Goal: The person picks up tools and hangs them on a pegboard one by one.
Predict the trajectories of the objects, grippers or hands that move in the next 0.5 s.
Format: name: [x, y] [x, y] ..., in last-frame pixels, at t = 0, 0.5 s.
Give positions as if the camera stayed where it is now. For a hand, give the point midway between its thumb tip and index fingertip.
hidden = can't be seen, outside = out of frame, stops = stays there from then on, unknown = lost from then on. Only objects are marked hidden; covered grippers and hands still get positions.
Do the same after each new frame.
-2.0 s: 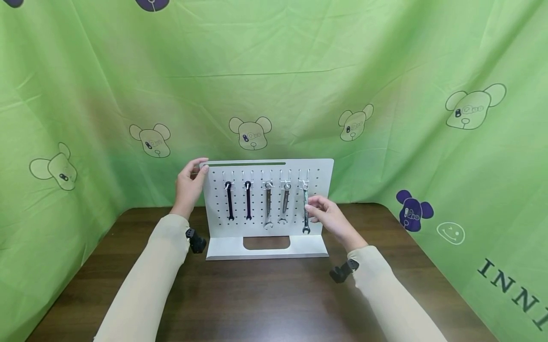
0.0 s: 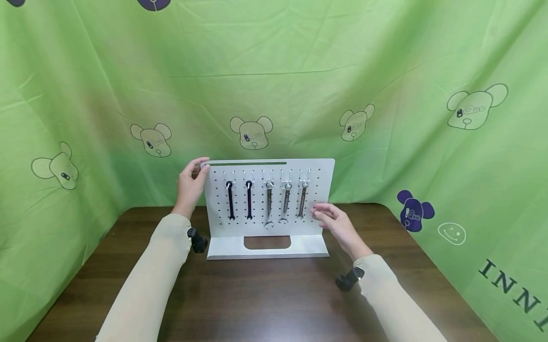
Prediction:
right hand: [329, 209] [338, 216]

